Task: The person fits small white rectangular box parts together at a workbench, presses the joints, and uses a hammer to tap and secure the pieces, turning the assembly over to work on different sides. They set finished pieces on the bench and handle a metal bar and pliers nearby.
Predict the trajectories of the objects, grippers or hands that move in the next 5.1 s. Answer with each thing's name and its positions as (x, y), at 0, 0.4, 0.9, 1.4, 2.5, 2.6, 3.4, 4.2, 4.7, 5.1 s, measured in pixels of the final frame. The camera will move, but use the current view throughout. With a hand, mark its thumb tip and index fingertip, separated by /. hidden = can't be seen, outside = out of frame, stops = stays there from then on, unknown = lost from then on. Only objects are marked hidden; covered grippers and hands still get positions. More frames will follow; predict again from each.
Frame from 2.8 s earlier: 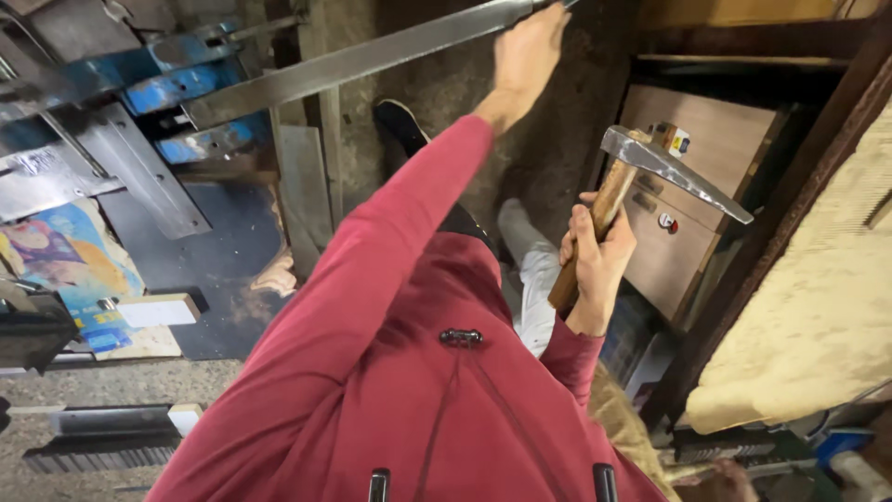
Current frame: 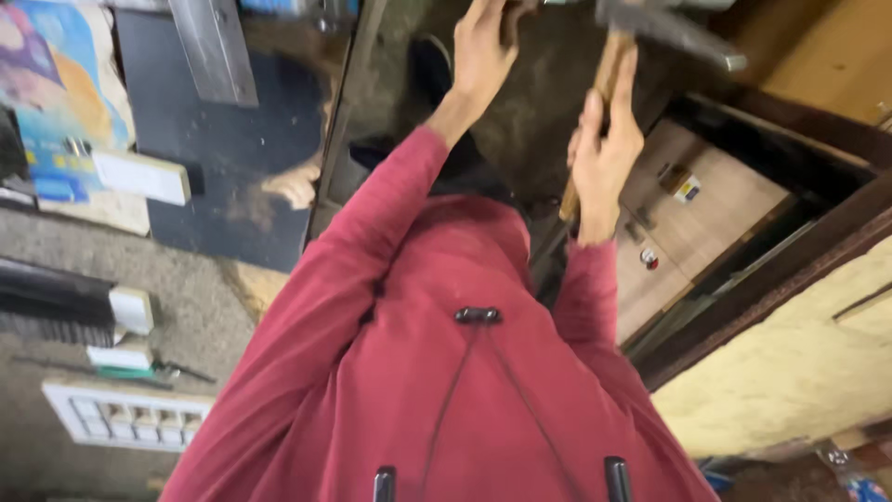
wooden-handled hammer: (609, 72) (663, 129) (734, 227) (538, 149) hidden hidden (220, 175) stops
bent metal strip: (537, 3) outside (765, 59) (381, 40) (234, 331) (231, 337) (220, 311) (111, 370) (77, 390) (92, 367)
white rectangular block: (142, 177) (142, 177) (142, 177) (142, 177) (163, 187) (166, 203) (221, 226) (128, 384) (100, 419) (102, 430)
left hand: (526, 10)/outside (607, 25)/(624, 5) (744, 48)/(775, 32) (379, 71)/(362, 2) (212, 356)/(214, 304) (212, 365)/(208, 314) (197, 332)/(192, 313) (111, 381)/(115, 366) (94, 410)/(89, 378) (122, 395)/(110, 353)
right hand: (595, 98)/(634, 52) (644, 150)/(698, 114) (709, 241)/(774, 223) (529, 172)/(573, 95) (160, 179)/(121, 163) (181, 197)/(128, 179) (237, 203)/(186, 206) (181, 339)/(98, 369) (148, 358)/(71, 402) (158, 366)/(78, 407)

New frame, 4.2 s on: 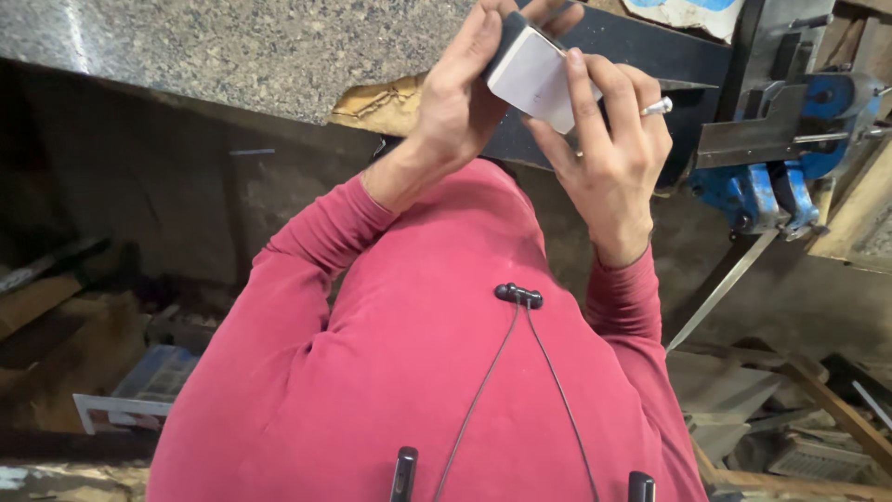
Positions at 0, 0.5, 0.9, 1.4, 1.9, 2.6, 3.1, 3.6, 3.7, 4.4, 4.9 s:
wooden-handled hammer: (627, 131) (627, 131) (627, 131) (627, 131) (627, 131) (678, 142) (761, 250) (721, 408) (712, 417) (670, 411) (649, 341)
bent metal strip: (513, 28) (576, 41) (602, 69) (597, 67) (698, 81) (734, 39) (713, 103) (755, 220) (752, 238) (699, 273) (697, 271)
white rectangular block: (539, 81) (575, 93) (600, 122) (612, 127) (559, 133) (553, 130) stops
left hand: (485, 14)/(515, 32) (528, 42)/(562, 39) (551, 90)/(580, 66) (574, 80)/(587, 66) (666, 88)/(695, 73) (688, 22)/(684, 28) (658, 127)/(656, 118) (690, 218)/(692, 211) (689, 233)/(692, 225) (656, 270)/(664, 267) (688, 267)/(689, 257)
right hand: (540, 119)/(576, 58) (582, 120)/(617, 75) (591, 144)/(642, 107) (590, 156)/(658, 131) (566, 145)/(603, 125) (631, 161)/(645, 141) (699, 238)/(695, 230) (684, 374)/(679, 365) (679, 382)/(671, 372) (643, 384)/(643, 381) (621, 329)/(627, 328)

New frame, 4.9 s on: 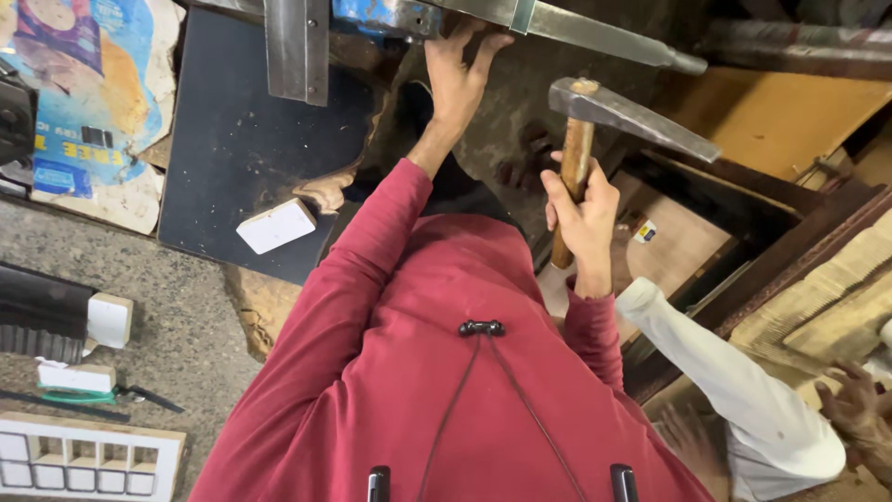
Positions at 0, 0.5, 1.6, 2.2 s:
wooden-handled hammer: (577, 146) (550, 98) (595, 148) (581, 187)
bent metal strip: (523, 14) (524, 18) (533, 9) (498, 122)
left hand: (511, 30)/(498, 22) (509, 28)/(496, 21) (520, 36)/(500, 28) (482, 166)/(467, 158)
right hand: (547, 173)/(556, 156) (532, 128)/(566, 91) (571, 162)/(616, 126) (557, 191)/(601, 143)

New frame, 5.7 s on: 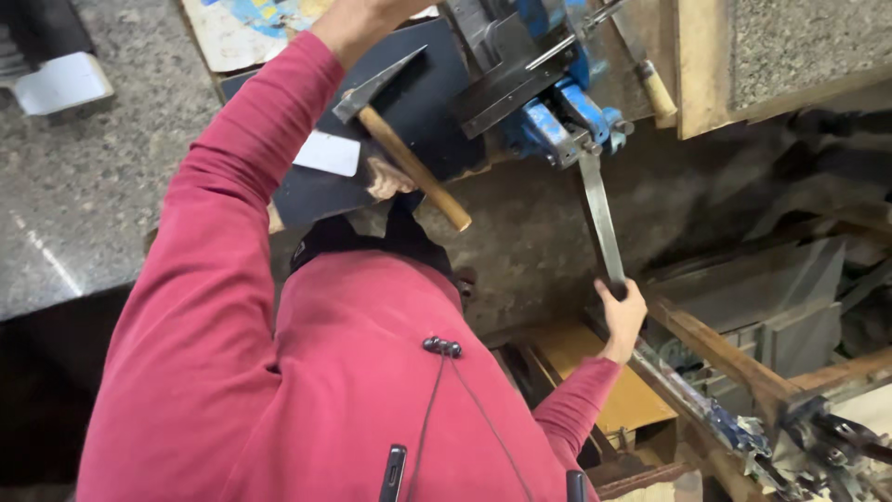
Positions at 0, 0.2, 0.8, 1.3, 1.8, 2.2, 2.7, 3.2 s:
bent metal strip: hidden hidden (165, 60) (88, 91) (160, 136) (170, 132) (189, 140) (235, 129)
white rectangular block: (325, 152) (325, 152) (308, 138) (191, 156) (232, 184) (262, 175) (287, 167) (321, 147)
long steel lever bar: (604, 230) (589, 241) (447, 315) stops
right hand: (595, 271)/(623, 265) (569, 229)/(593, 213) (313, 170)/(299, 125) (188, 192)/(118, 170) (197, 222)/(163, 202) (228, 212)/(192, 185) (233, 228)/(223, 186) (262, 201)/(276, 169)

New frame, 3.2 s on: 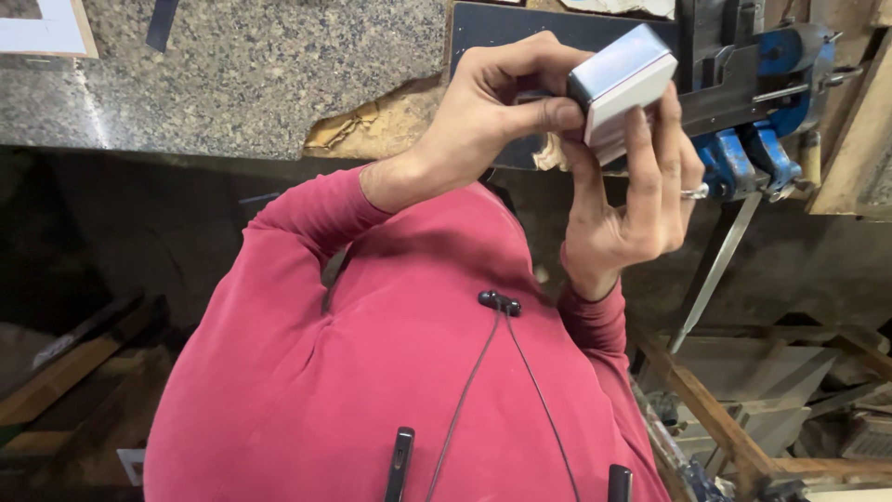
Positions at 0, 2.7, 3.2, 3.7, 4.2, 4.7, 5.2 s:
bent metal strip: (619, 61) hidden hidden (809, 50) (611, 15) (397, 38) (465, 45)
white rectangular block: (627, 106) (511, 116) (511, 116) (511, 116) (511, 116) (516, 97) (499, 85)
long steel lever bar: (716, 272) (679, 289) (676, 286) (719, 259) stops
right hand: (570, 135)/(642, 113) (679, 323)/(694, 332) (674, 312)/(688, 313) (749, 239)/(775, 224) (593, 87)/(588, 75) (514, 123)/(530, 83) (493, 126)/(506, 76)

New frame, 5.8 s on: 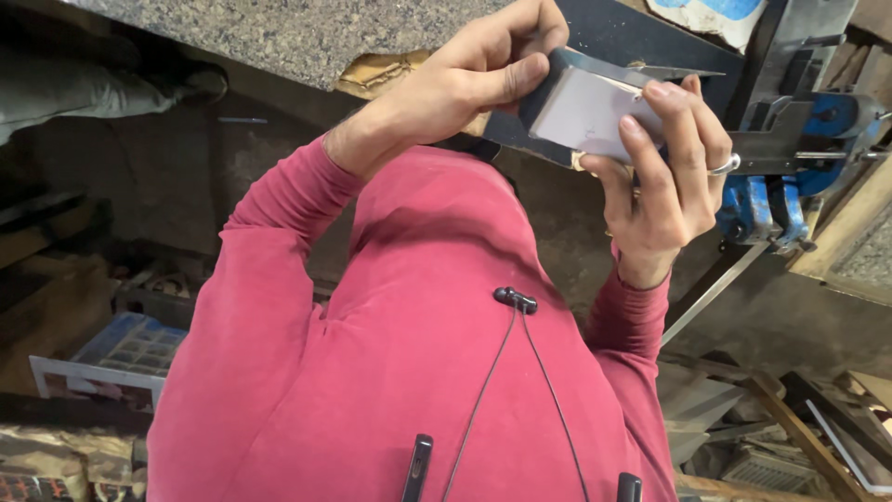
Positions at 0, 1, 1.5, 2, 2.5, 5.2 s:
bent metal strip: (592, 64) (574, 37) (576, 44) outside outside hidden
white rectangular block: (595, 114) (563, 73) (558, 78) (506, 34) outside outside
left hand: (552, 66)/(546, 66) (537, 53)/(553, 35) (503, 43)/(529, 21) (452, 21)/outside (352, 4)/outside unknown
right hand: (574, 152)/(623, 121) (548, 124)/(565, 85) (603, 106)/(622, 83) (576, 46)/(573, 43) outside (468, 16)/(481, 36)

